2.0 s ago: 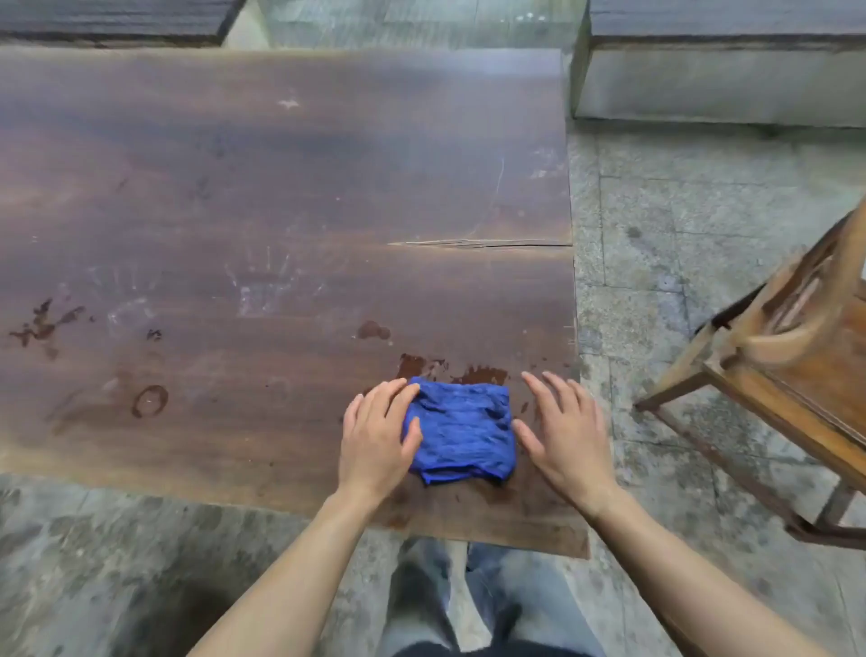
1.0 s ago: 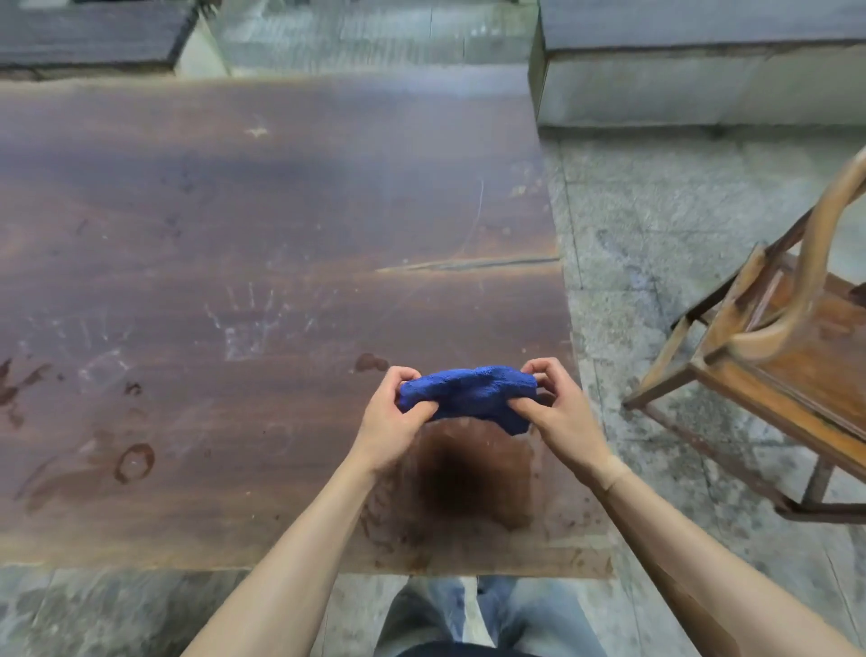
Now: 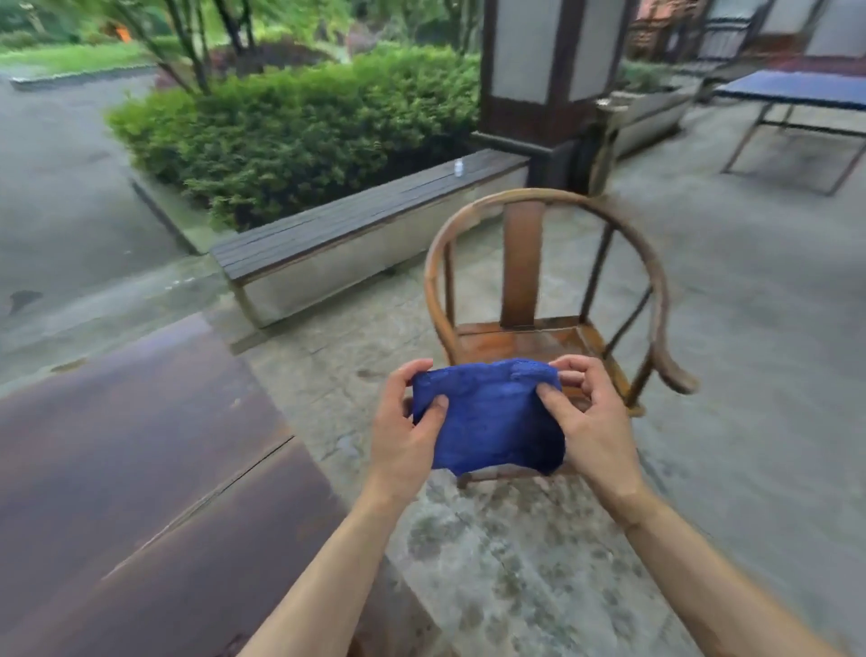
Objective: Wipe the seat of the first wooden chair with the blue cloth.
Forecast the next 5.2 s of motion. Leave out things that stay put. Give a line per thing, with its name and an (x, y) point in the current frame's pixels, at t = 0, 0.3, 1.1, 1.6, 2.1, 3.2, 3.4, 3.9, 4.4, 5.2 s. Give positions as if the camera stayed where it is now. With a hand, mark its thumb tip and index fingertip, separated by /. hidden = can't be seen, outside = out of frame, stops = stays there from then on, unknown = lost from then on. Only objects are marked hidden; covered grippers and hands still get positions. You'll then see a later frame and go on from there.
blue cloth: (489, 415) (636, 375) (611, 307) (552, 269) (544, 312) (505, 392) (491, 353) (493, 360) (519, 391) (517, 359)
left hand: (442, 396)/(432, 363) (583, 355)/(588, 322) (570, 298)/(569, 273) (523, 267)/(522, 248) (516, 308)/(513, 293) (523, 395)/(515, 377) (506, 355)/(498, 344) (505, 369)/(500, 358) (538, 396)/(533, 379) (529, 364)/(527, 353)
right hand: (538, 383)/(549, 369) (687, 348)/(706, 334) (637, 287)/(646, 272) (576, 254)/(579, 242) (560, 299)/(562, 289) (540, 375)/(539, 365) (540, 375)/(539, 364) (538, 373)/(537, 363) (567, 370)/(570, 361) (567, 371)/(569, 360)

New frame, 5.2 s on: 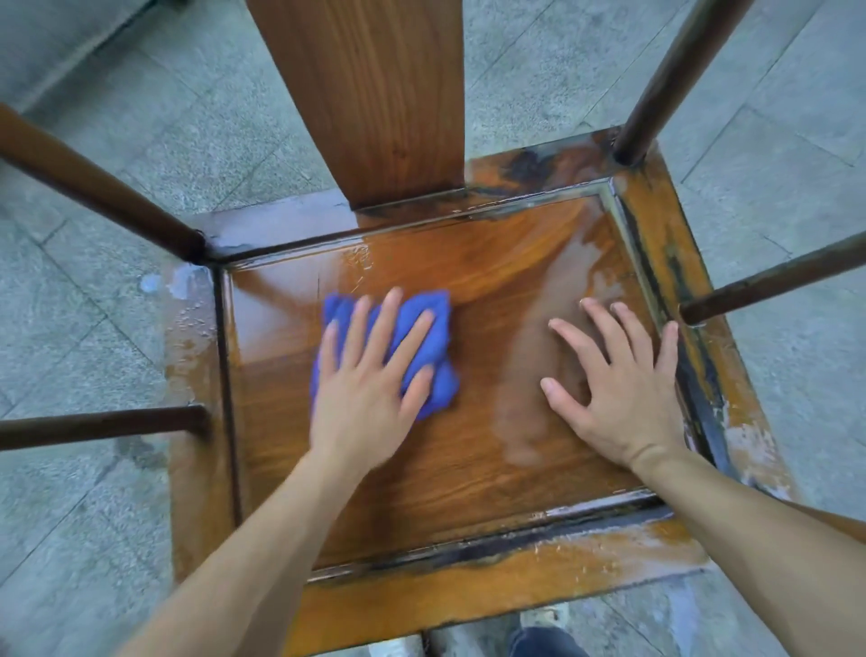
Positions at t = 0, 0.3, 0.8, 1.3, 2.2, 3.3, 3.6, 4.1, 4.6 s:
blue cloth: (384, 355) (360, 529) (552, 169) (515, 221) (605, 205) (321, 585) (653, 500) (593, 317) (510, 196)
left hand: (424, 374)/(420, 322) (427, 560)/(418, 495) (602, 184)/(587, 147) (528, 250)/(524, 216) (631, 240)/(631, 196) (421, 610)/(391, 542) (686, 568)/(698, 502) (643, 359)/(647, 299) (537, 226)/(530, 186)
right hand: (548, 382)/(556, 327) (561, 369)/(575, 314) (581, 351)/(600, 297) (577, 357)/(594, 305) (592, 338)/(633, 285) (545, 340)/(544, 273) (552, 299)/(545, 270) (638, 309)/(646, 270) (594, 369)/(612, 321)

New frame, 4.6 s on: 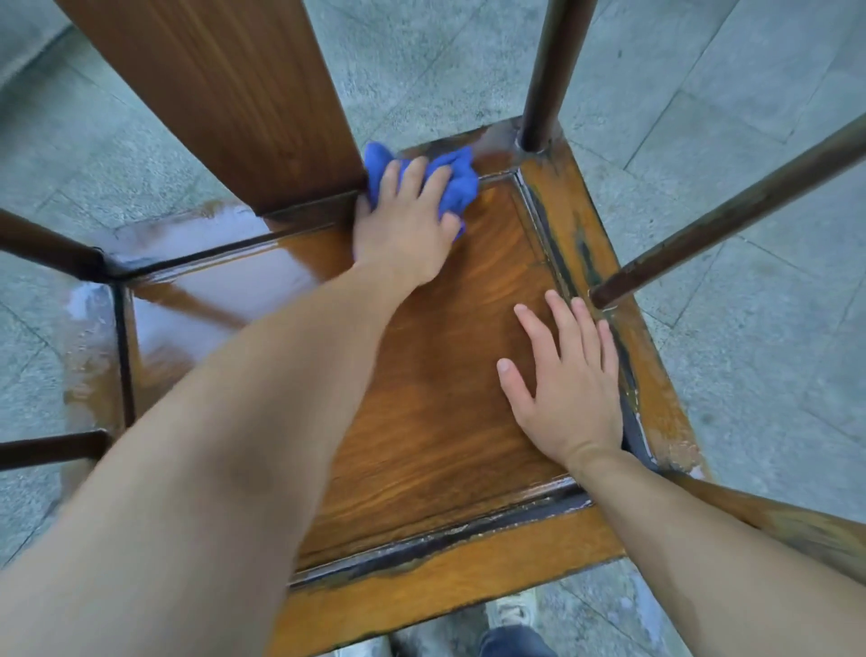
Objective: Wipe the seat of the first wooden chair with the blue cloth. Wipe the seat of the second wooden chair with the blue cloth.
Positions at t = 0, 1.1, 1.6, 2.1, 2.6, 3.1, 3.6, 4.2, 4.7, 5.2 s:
blue cloth: (418, 190) (462, 165) (425, 270) (324, 539) (269, 540) hidden hidden hidden hidden hidden
left hand: (447, 218)/(440, 178) (503, 171)/(491, 139) (462, 301)/(457, 256) (355, 564)/(318, 490) (236, 600)/(210, 599) unknown
right hand: (509, 359)/(526, 309) (508, 362)/(526, 311) (511, 364)/(529, 314) (338, 524)/(368, 432) (349, 524)/(327, 508) unknown

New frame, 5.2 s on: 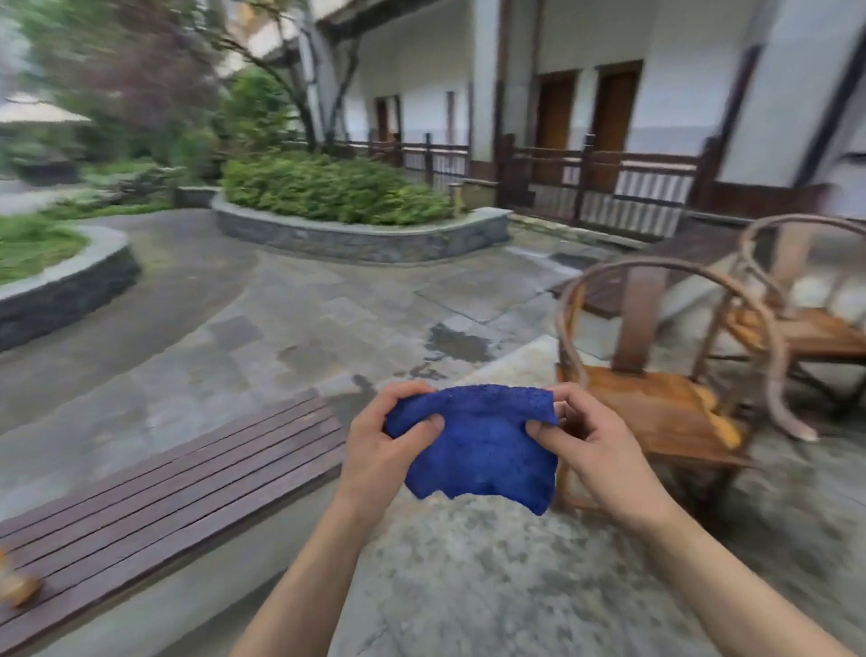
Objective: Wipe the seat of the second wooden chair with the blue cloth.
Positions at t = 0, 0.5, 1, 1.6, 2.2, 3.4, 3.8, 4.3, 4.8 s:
blue cloth: (476, 444) (640, 477) (670, 457) (763, 367) (714, 312) (641, 434) (631, 426) (586, 372) (602, 434)
left hand: (438, 422)/(435, 397) (603, 440)/(602, 413) (638, 427)/(639, 403) (737, 348)/(735, 332) (695, 300)/(695, 288) (628, 429)/(624, 421) (654, 434)/(647, 421) (598, 367)/(593, 369) (620, 442)/(612, 435)
right hand: (528, 425)/(523, 409) (707, 473)/(713, 457) (728, 459)/(730, 441) (800, 365)/(807, 348) (741, 306)/(742, 296) (654, 425)/(652, 422) (664, 412)/(666, 407) stops

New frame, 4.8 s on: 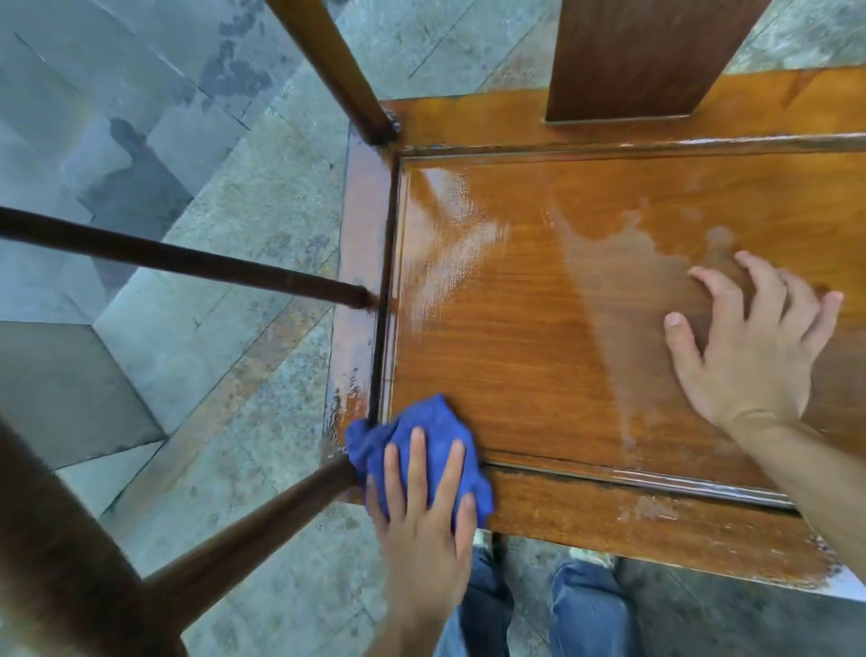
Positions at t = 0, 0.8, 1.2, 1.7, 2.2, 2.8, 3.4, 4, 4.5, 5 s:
blue cloth: (421, 462) (618, 197) (465, 480) (666, 323) (771, 163) (493, 357) outside (421, 244) (705, 454) (774, 98)
left hand: (468, 497)/(460, 447) (661, 257)/(681, 198) (517, 529)/(499, 460) (766, 367)/(763, 296) (797, 215)/(835, 164) (563, 395)/(548, 337) outside (466, 249)/(448, 207) (747, 518)/(795, 475) (838, 131)/(840, 72)
right hand: (683, 317)/(708, 280) (705, 304)/(750, 255) (775, 374)/(803, 331) (787, 384)/(828, 336) (792, 381)/(837, 333) (789, 381)/(836, 336) (791, 382)/(842, 337) (792, 375)/(846, 330) outside outside

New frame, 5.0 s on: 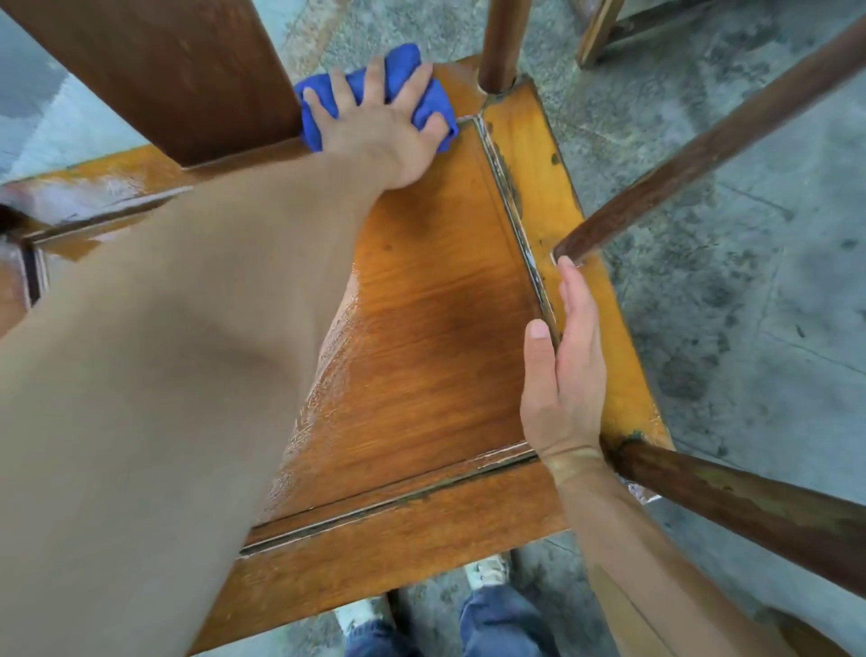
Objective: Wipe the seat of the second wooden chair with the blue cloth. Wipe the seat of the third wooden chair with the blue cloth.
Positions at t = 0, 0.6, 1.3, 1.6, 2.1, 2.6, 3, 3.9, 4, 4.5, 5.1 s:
blue cloth: (377, 104) (331, 534) (275, 609) hidden hidden hidden hidden hidden hidden hidden hidden
left hand: (432, 121)/(419, 75) (379, 601)/(390, 522) (220, 609)/(205, 597) unknown
right hand: (546, 319)/(570, 267) (386, 453)/(399, 404) (358, 610)/(333, 602) unknown

